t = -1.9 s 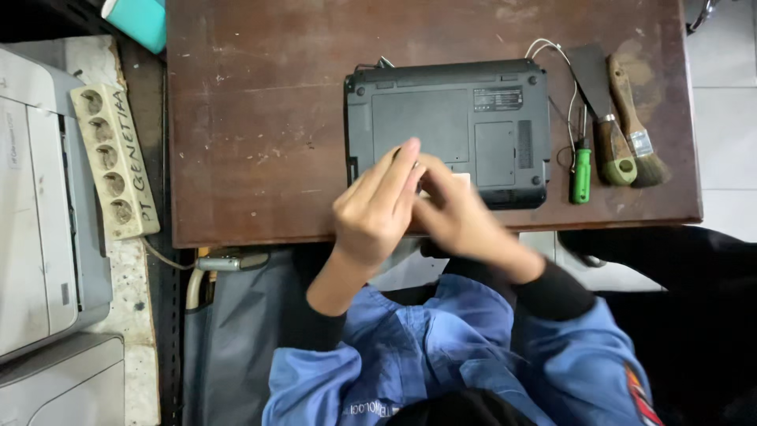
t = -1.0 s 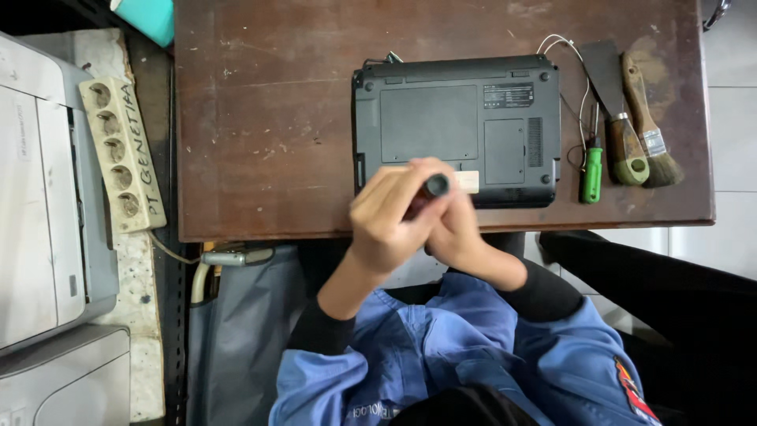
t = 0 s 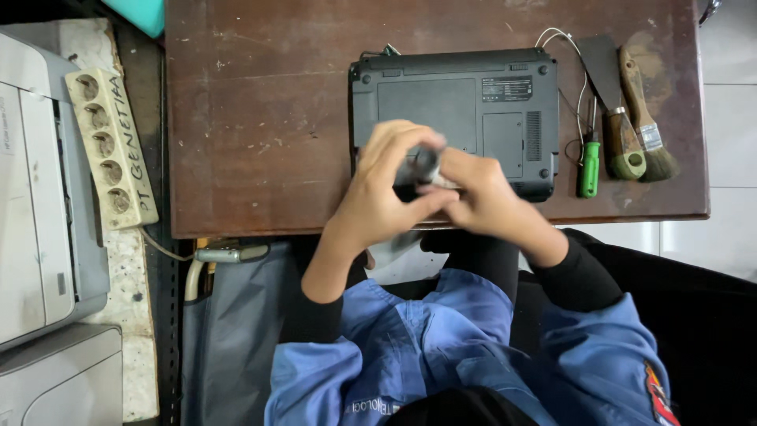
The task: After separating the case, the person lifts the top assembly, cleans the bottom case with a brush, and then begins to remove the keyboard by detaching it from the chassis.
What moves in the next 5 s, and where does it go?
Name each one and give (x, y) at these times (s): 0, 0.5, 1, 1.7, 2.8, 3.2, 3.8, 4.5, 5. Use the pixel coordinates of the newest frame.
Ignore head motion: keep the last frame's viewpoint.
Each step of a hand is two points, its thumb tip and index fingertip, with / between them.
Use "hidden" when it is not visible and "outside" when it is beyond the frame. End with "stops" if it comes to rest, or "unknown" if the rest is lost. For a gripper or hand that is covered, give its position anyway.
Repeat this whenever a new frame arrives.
black and grey precision screwdriver: (426, 163) (437, 174) (449, 165) (459, 172) (448, 177) (445, 178) (448, 178) (448, 165) (459, 162)
left hand: (458, 202)/(440, 150) (467, 196)/(436, 175) (481, 195)/(466, 157) (473, 190)/(468, 156) (476, 191)/(440, 174) (464, 190)/(446, 175) (469, 191)/(438, 178) (448, 185)/(466, 151) (449, 181)/(472, 149)
right hand: (427, 196)/(427, 188) (431, 196)/(432, 173) (436, 188)/(440, 179) (442, 194)/(443, 183) (436, 187)/(440, 190) (442, 201)/(433, 181) (435, 191)/(442, 188) (447, 187)/(439, 178) (447, 187)/(440, 179)

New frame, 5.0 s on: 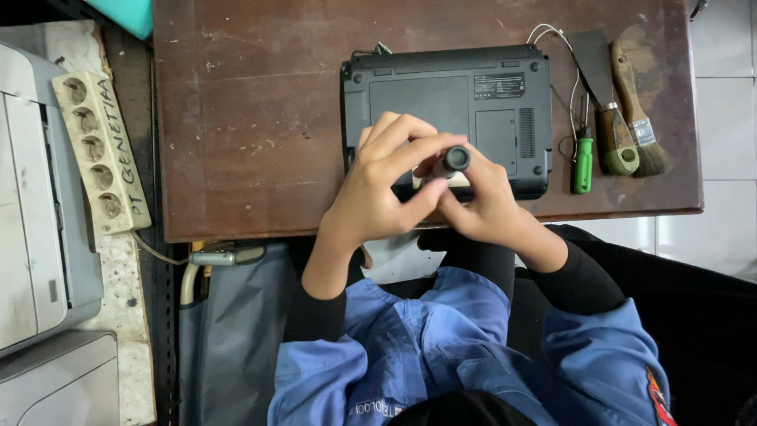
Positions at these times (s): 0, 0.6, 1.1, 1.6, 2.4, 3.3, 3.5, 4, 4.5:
black and grey precision screwdriver: (451, 162) (428, 178) (444, 172) (447, 167) (453, 165) (452, 183) (447, 181) (439, 187) (441, 196)
left hand: (441, 183)/(463, 150) (476, 194)/(442, 181) (490, 206)/(438, 169) (399, 179)/(398, 164) (417, 200)/(422, 192) (421, 207)/(426, 187) (425, 203)/(428, 189) (425, 210)/(421, 199) (429, 215)/(428, 197)
right hand: (439, 188)/(432, 180) (420, 202)/(428, 180) (426, 195)/(431, 173) (436, 190)/(435, 157) (439, 189)/(441, 156) (424, 195)/(428, 159) (433, 193)/(427, 164) (432, 215)/(414, 213) (439, 210)/(436, 198)

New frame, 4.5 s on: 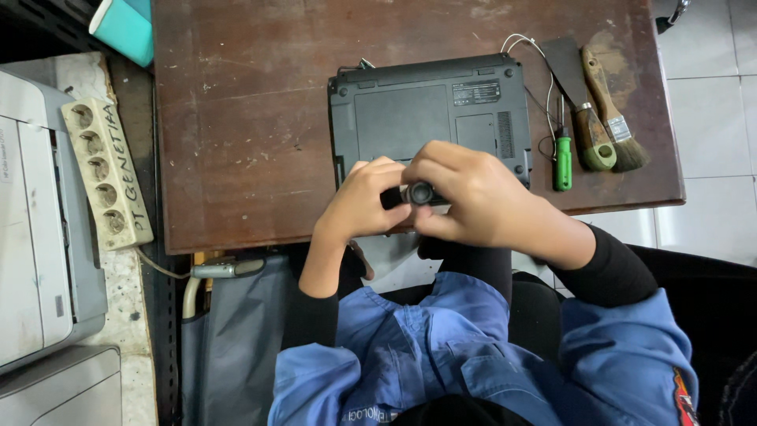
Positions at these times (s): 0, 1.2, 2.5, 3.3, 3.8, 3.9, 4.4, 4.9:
black and grey precision screwdriver: (418, 193) hidden (407, 187) (422, 185) (419, 188) (413, 183) (443, 174) (452, 175)
left hand: (415, 216)/(413, 199) (412, 207)/(407, 199) (413, 214)/(406, 194) (410, 208)/(405, 200) (407, 208)/(404, 197) (405, 210)/(398, 198) (390, 200)/(393, 188) (407, 206)/(410, 200)
right hand: (416, 206)/(413, 195) (414, 204)/(401, 193) (413, 194)/(395, 176) (409, 198)/(406, 175) (408, 202)/(400, 172) (411, 204)/(403, 160) (429, 189)/(435, 142) (441, 190)/(454, 140)

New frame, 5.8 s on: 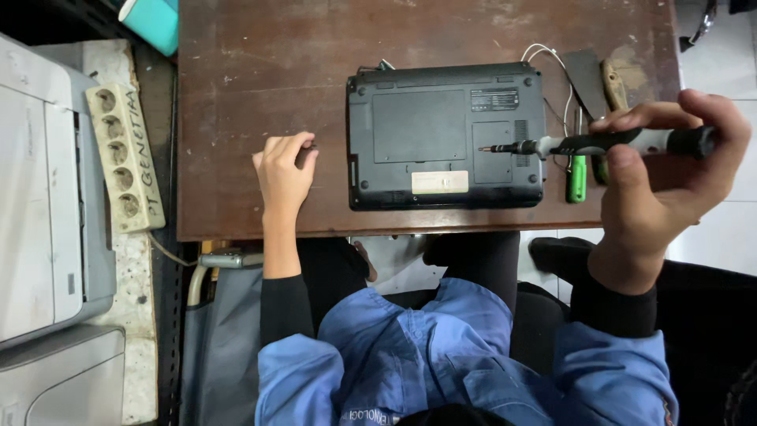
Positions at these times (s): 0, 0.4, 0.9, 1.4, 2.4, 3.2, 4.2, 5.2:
black and grey precision screwdriver: (597, 144) (585, 153) (537, 171) (597, 172) (560, 166) stops
metal scraper with wooden handle: (587, 85) (587, 85) (587, 85) (587, 85) (587, 85) (608, 113) (540, 235) (538, 225)
left hand: (313, 161)/(314, 148) (314, 162)/(315, 151) (350, 188)/(350, 171) (382, 214)/(350, 165) (385, 216)/(352, 166) (405, 205)/(400, 171) (404, 208)/(353, 154) (403, 208)/(354, 155)
right hand: (621, 147)/(691, 109) (598, 157)/(664, 110) (546, 182)/(567, 163) (610, 188)/(631, 198) (426, 213)/(417, 164) (604, 134)/(618, 129) (545, 265)/(530, 230) (546, 254)/(524, 223)

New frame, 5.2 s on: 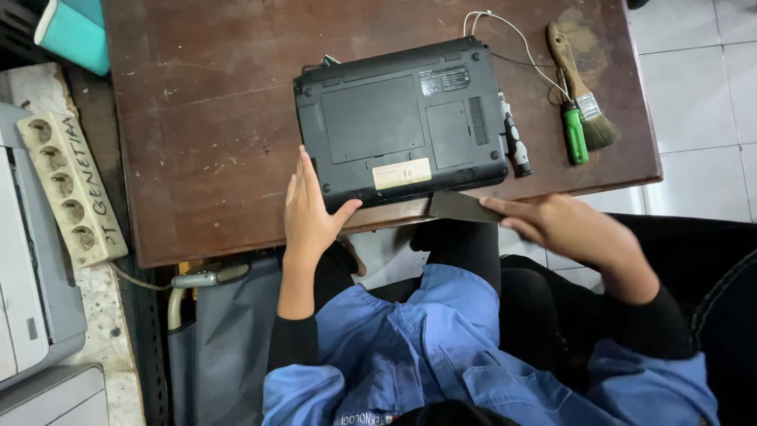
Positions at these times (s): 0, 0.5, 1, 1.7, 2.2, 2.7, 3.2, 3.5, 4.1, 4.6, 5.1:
metal scraper with wooden handle: (485, 211) (481, 215) (477, 210) (561, 111) (529, 133) (550, 215) (548, 221) (549, 212) (566, 204) (578, 105) (534, 125)
black laptop bottom case: (400, 123) (400, 123) (401, 123) (404, 122) (404, 124) (402, 123) (403, 123) (403, 122) (402, 116) (408, 111) (410, 109)
left hand: (363, 206)/(303, 158) (363, 207)/(300, 158) (365, 210)/(301, 156) (363, 211)/(318, 172) (364, 209)/(323, 173) (362, 211)/(318, 175) (361, 210)/(319, 173) (363, 210)/(321, 172) (361, 209)/(319, 170) (357, 197)/(313, 154) (355, 191)/(312, 149)
right hand: (508, 234)/(485, 206) (502, 240)/(482, 207) (499, 231)/(471, 207) (564, 151)/(570, 116) (531, 162)/(531, 131) (571, 248)/(562, 214) (575, 253)/(560, 221) (581, 241)/(557, 213) (587, 234)/(576, 203) (585, 143)/(592, 110) (532, 150)/(534, 116)

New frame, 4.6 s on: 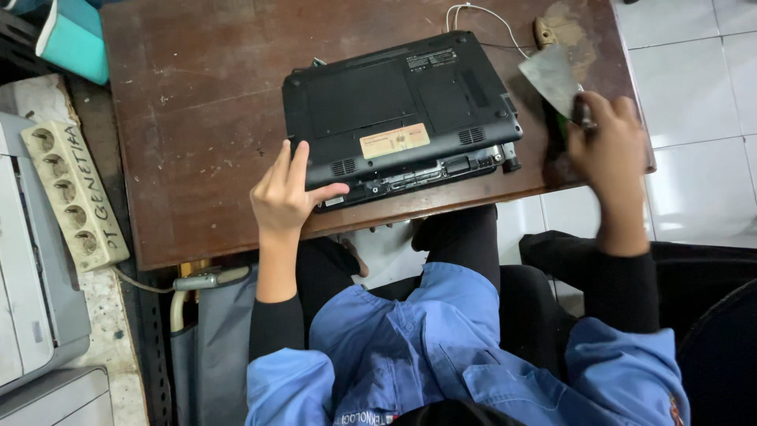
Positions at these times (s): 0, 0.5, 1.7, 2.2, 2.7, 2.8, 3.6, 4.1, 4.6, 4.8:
metal scraper with wooden handle: (568, 98) (525, 120) hidden (563, 174) stops
left hand: (349, 195)/(305, 154) (347, 189)/(304, 149) (332, 179)/(315, 141) (334, 177)/(315, 138) (332, 178)/(315, 139) (334, 179)/(317, 140) (334, 177)/(315, 139) (336, 180)/(317, 140) (342, 187)/(323, 147) (343, 188)/(324, 148)
right hand: (576, 136)/(581, 103) (525, 145)/(525, 111) (512, 131)/(541, 93) (498, 126)/(495, 128) (504, 128)/(503, 133) (498, 128)/(499, 135) (501, 132)/(501, 141) (501, 141)/(504, 136) (495, 157)/(505, 149) (495, 155)/(500, 146)

